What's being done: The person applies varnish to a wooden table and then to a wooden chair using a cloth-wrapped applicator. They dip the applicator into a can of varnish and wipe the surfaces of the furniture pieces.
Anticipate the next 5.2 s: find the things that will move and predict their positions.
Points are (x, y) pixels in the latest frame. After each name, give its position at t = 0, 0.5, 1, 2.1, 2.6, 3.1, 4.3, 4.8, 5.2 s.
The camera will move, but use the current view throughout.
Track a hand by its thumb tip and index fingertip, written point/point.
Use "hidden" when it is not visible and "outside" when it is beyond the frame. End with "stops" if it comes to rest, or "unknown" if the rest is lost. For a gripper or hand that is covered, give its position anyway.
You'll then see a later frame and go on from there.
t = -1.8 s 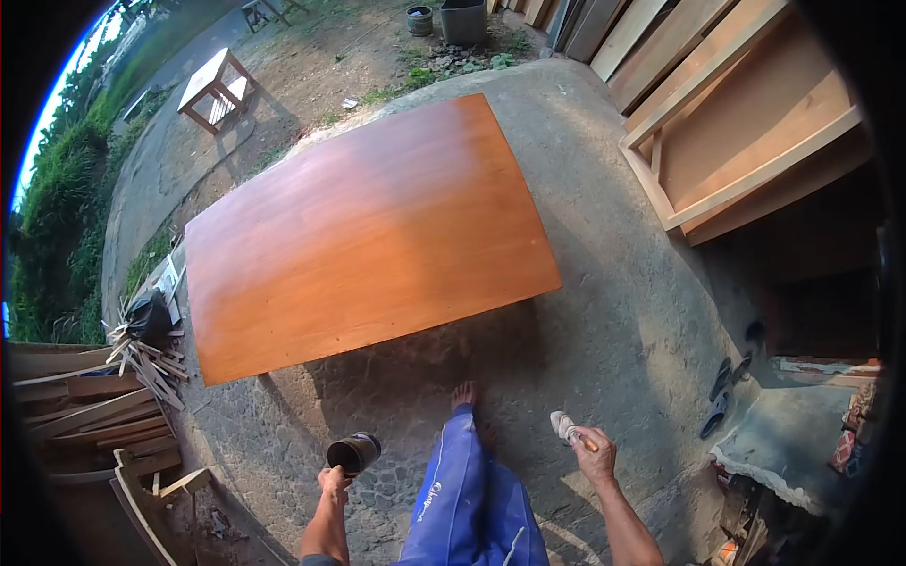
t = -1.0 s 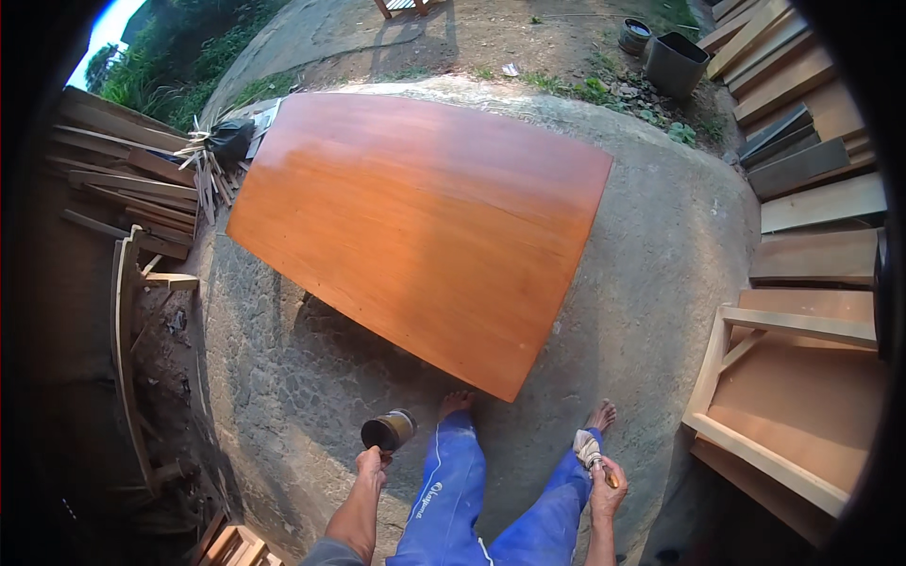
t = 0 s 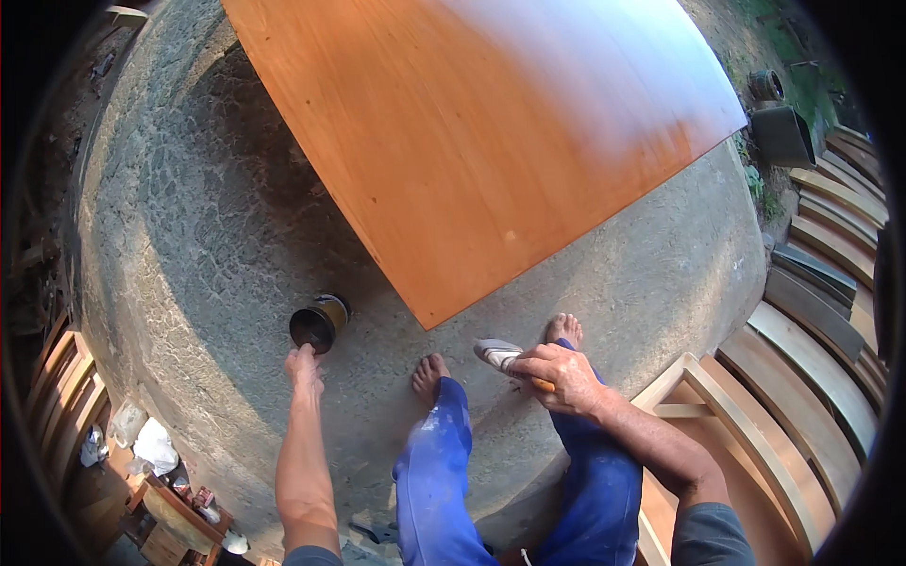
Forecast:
varnish can: (320, 323) (320, 310) (306, 309) (311, 317) (320, 318) hidden (325, 311) stops
cloth-wrapped applicator brush: (507, 359) (462, 354) (338, 367) (297, 306) (274, 290) (255, 353) (503, 320) (482, 326) (498, 313)
left hand: (310, 346)/(310, 346) (298, 332)/(300, 331) (302, 321)/(305, 316) (306, 319)/(304, 316) (297, 325)/(297, 321) (284, 327)/(282, 321) (264, 381)/(244, 369) (294, 397)/(271, 383) (269, 373)/(252, 362)
right hand: (525, 383)/(516, 368) (467, 355)/(461, 344) (359, 371)/(351, 359) (296, 313)/(299, 299) (295, 306)/(293, 298) (290, 352)/(284, 343) (534, 338)/(538, 323) (503, 342)/(506, 331) (507, 330)/(511, 317)

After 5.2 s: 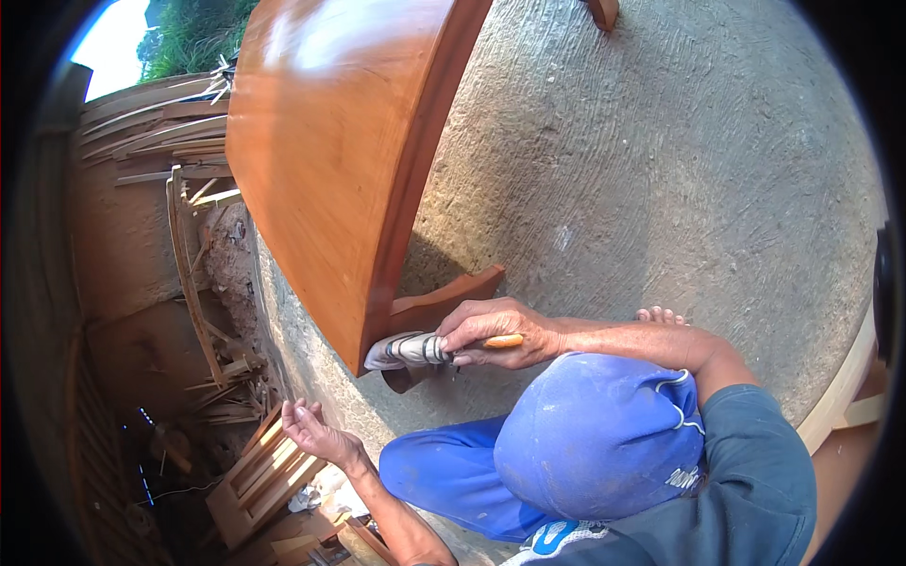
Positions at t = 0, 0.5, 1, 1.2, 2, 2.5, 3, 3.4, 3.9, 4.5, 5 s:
cloth-wrapped applicator brush: (425, 350) (545, 38) hidden outside (517, 60) (433, 301) (456, 274) (451, 271) (468, 255) (483, 239) (493, 248)
large low wooden table: (333, 156) (333, 156) (333, 156) (333, 156) (333, 156) (333, 156) (333, 156) (333, 156) (333, 156) (333, 156) (368, 159)
left hand: (294, 410)/(287, 404) (298, 411)/(290, 402) (297, 408)/(288, 399) (294, 406)/(284, 399) (302, 423)/(291, 418) (303, 416)/(294, 411) (305, 418)/(296, 412) (304, 423)/(295, 417) (542, 305)/(547, 274) (432, 196)/(430, 153) (412, 189)/(409, 146)
right hand: (465, 365)/(448, 350) (600, 39)/(586, 31) unknown

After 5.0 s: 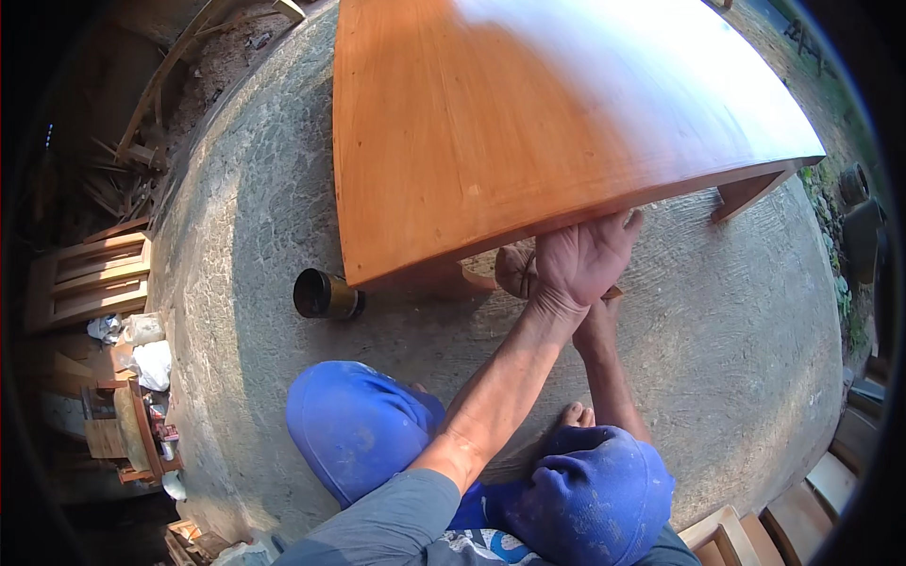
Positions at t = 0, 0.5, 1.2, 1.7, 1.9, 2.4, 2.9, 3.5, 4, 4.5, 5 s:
cloth-wrapped applicator brush: (521, 272) (502, 250) (464, 245) (439, 309) (571, 351) (675, 338) (460, 249) (362, 140) (395, 285) (281, 180) (346, 292)
large low wooden table: (538, 120) (510, 97) outside (515, 67) (554, 93) (554, 87) outside outside outside outside outside
left hand: (563, 185)/(606, 164) (568, 134)/(602, 125) (566, 29)/(602, 10) (549, 144)/(585, 119) (588, 164)/(623, 148) (588, 184)/(621, 174) (544, 54)/(589, 24) outside outside (540, 13)/outside (564, 55)/outside
right hand: (582, 272)/(577, 268) (567, 245)/(553, 224) (515, 332)/(498, 336) (486, 378)/(468, 367) (563, 396)/(552, 392) (636, 397)/(634, 407) (524, 354)/(486, 371) (452, 236)/(396, 234) (439, 314)/(420, 302) (363, 293)/(273, 289) (399, 379)/(381, 358)

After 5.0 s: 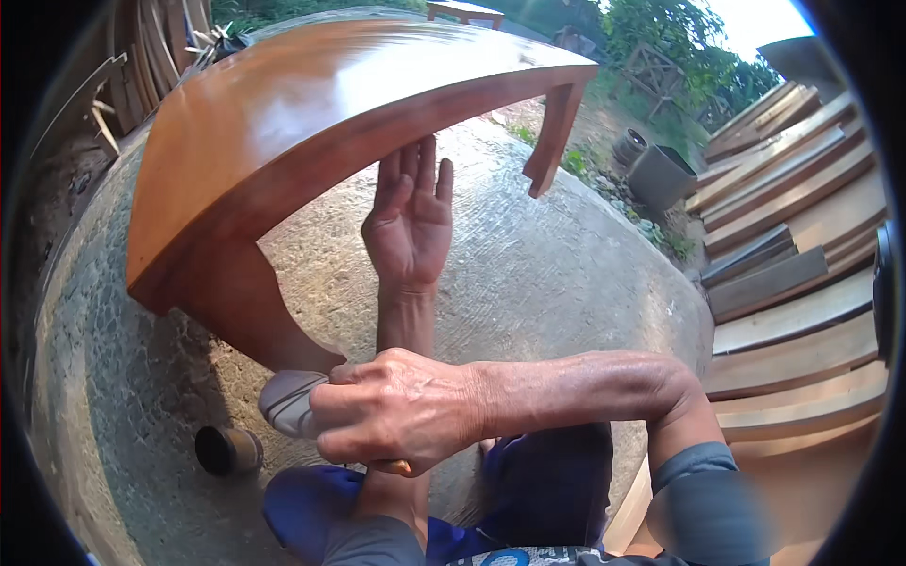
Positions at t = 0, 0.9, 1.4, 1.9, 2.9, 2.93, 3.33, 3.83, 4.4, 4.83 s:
cloth-wrapped applicator brush: (300, 405) (564, 152) (556, 186) (540, 127) (594, 138) (593, 138) (560, 195) (574, 215) (596, 152) (577, 170)
large low wooden table: (319, 106) (362, 103) (354, 112) (355, 114) (405, 96) (404, 98) (405, 93) (408, 89) (414, 115) (414, 125)
left hand: (407, 178)/(399, 127) (419, 220)/(399, 153) (423, 216)/(401, 150) (426, 219)/(404, 156) (423, 226)/(391, 160) (423, 227)/(391, 160) (421, 222)/(392, 153) (418, 233)/(394, 165) (420, 257)/(392, 190) (423, 271)/(392, 206)
right hand: (374, 454)/(358, 441) (562, 199)/(560, 195) (546, 225)/(547, 219) (513, 153)/(517, 143) (614, 170)/(607, 168) (613, 168)/(606, 167) (582, 212)/(579, 213) (587, 214)/(586, 213) (625, 159)/(620, 158) (595, 191)/(595, 194)

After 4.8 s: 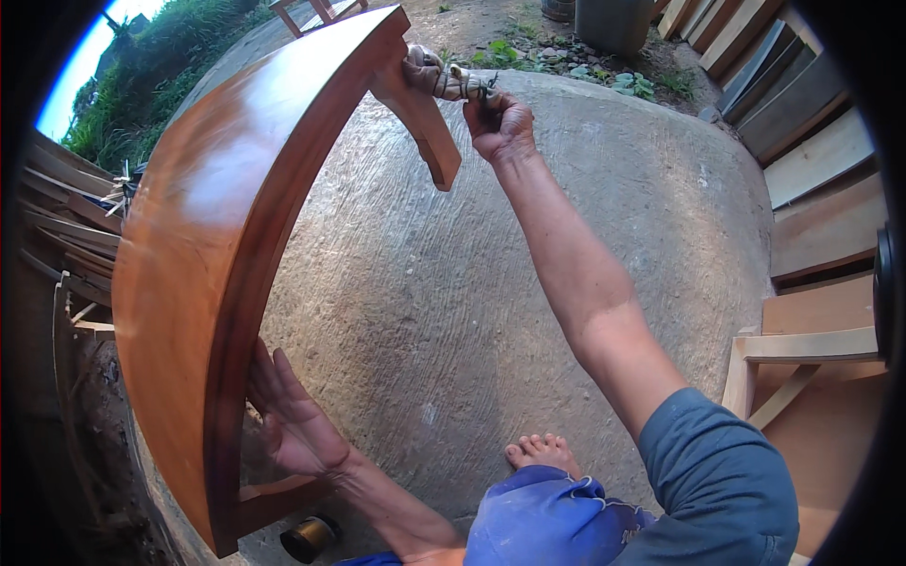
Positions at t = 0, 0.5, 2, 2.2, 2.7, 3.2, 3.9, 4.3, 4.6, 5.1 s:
cloth-wrapped applicator brush: (453, 82) (518, 179) (471, 412) (409, 494) (407, 564) (409, 552) (396, 549) (407, 555) (407, 555) (395, 521)
large low wooden table: (219, 226) (230, 245) (235, 336) stops
left hand: (277, 427)/(233, 359) (301, 409)/(259, 355) (437, 548)/(442, 544) (367, 563)/(383, 561) outside (276, 549)/(280, 546) (299, 550)/(297, 541) (295, 553)/(296, 546) (295, 551)/(295, 546) outside/(301, 563)
right hand: (498, 89)/(498, 94) (547, 169)/(546, 168) (485, 414)/(499, 396) (429, 519)/(440, 490) outside outside outside outside outside outside

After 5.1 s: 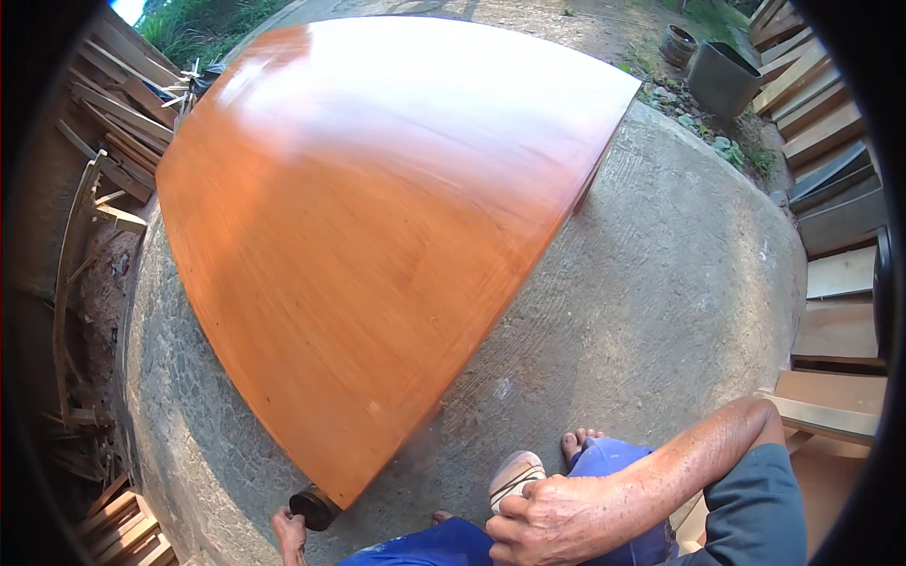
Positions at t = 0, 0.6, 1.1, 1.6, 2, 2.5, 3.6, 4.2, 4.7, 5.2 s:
varnish can: (314, 508) outside outside (637, 19) outside outside outside outside outside outside
cloth-wrapped applicator brush: (517, 485) (608, 488) (853, 327) (871, 312) (848, 185) (767, 36) outside outside outside outside
left hand: (296, 517)/(296, 513) outside outside (510, 56)/(480, 82) outside outside outside outside outside outside
right hand: outside/(518, 550) (615, 520)/(613, 507) (859, 308)/(857, 316) (872, 289)/(874, 292) (849, 176)/(847, 175) (771, 33)/(770, 37) outside outside outside outside

